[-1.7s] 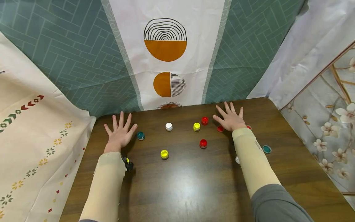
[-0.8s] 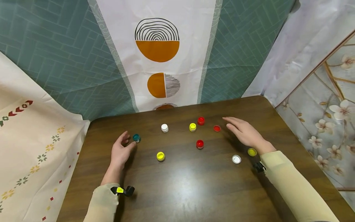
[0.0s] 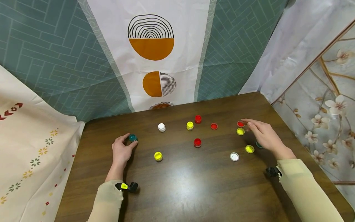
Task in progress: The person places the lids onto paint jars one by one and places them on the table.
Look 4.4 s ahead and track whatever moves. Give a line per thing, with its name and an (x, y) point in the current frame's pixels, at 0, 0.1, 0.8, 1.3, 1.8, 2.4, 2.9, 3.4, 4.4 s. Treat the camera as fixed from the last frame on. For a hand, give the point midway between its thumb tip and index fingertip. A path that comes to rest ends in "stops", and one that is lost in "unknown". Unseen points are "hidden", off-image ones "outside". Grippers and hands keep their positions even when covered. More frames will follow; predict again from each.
teal paint jar: (133, 138) (133, 139) (128, 136) (133, 134) (142, 136) (143, 137) (143, 137) (144, 137) (154, 140)
teal jar lid: (260, 145) (260, 145) (260, 145) (260, 145) (260, 145) (261, 146) (261, 145) (262, 145) (208, 132)
left hand: (131, 138) (131, 138) (129, 136) (133, 135) (140, 136) (142, 138) (141, 138) (142, 138) (152, 141)
right hand: (244, 122) (245, 122) (249, 124) (254, 124) (258, 134) (257, 141) (256, 144) (256, 146) (206, 133)

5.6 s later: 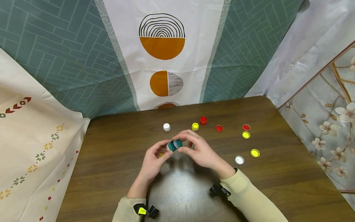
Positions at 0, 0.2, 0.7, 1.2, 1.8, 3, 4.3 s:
left hand: (170, 147) (170, 148) (171, 149) stops
right hand: (174, 145) (173, 146) (173, 148) (174, 149) (178, 153) (177, 150) (177, 146)

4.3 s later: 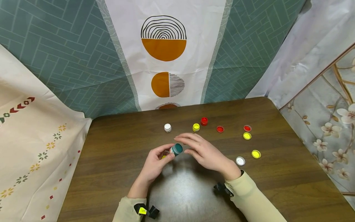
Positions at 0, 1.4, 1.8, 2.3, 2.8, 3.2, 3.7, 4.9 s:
teal paint jar: (175, 150) (175, 152) (175, 151) (175, 153) (176, 152) (176, 152) (175, 149) (154, 145)
teal jar lid: (178, 149) (178, 150) (178, 149) (178, 151) (180, 150) (181, 149) (179, 147) (155, 143)
left hand: (174, 151) (175, 153) (174, 152) (175, 153) (177, 154) (177, 154) (176, 151) (156, 146)
right hand: (178, 147) (184, 154) (179, 148) (176, 152) (177, 151) (179, 150) (177, 148) (190, 138)

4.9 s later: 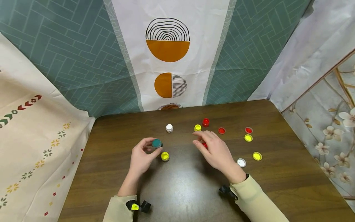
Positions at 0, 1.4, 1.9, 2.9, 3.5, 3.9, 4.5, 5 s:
teal paint jar: (156, 145) (146, 149) stops
teal jar lid: (157, 143) (146, 147) stops
yellow paint jar: (165, 157) (165, 157) (165, 157) (165, 157) (166, 157) (165, 156) (165, 156) (169, 151)
left hand: (158, 145) (145, 149) (146, 149) (153, 159) (165, 158) (165, 158) (164, 158) (168, 153)
right hand: (192, 139) (197, 143) (197, 144) (219, 144) (228, 144) (229, 145) (229, 146) (236, 142)

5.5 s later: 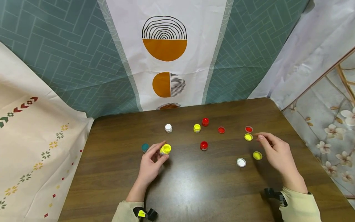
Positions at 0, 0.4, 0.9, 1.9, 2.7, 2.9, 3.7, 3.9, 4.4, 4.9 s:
yellow jar lid: (257, 155) (257, 155) (257, 155) (257, 156) (247, 138) (239, 141) (215, 141) (210, 140) (197, 142) (188, 145)
right hand: (257, 136) (263, 141) (257, 155) (256, 157) (245, 141) (237, 140) (212, 141) (207, 140) (193, 144) (185, 146)

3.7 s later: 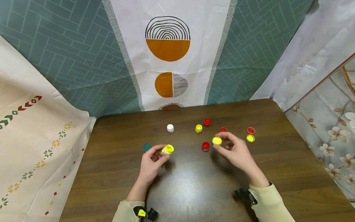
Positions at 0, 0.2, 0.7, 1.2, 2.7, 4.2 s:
yellow paint jar: (168, 150) (168, 150) (168, 150) (169, 150) (173, 154) (173, 155)
yellow jar lid: (217, 141) (212, 141) (199, 143) (190, 145) (177, 153) (176, 153)
right hand: (214, 141) (209, 140) (194, 144) (187, 146) (175, 154) (176, 153)

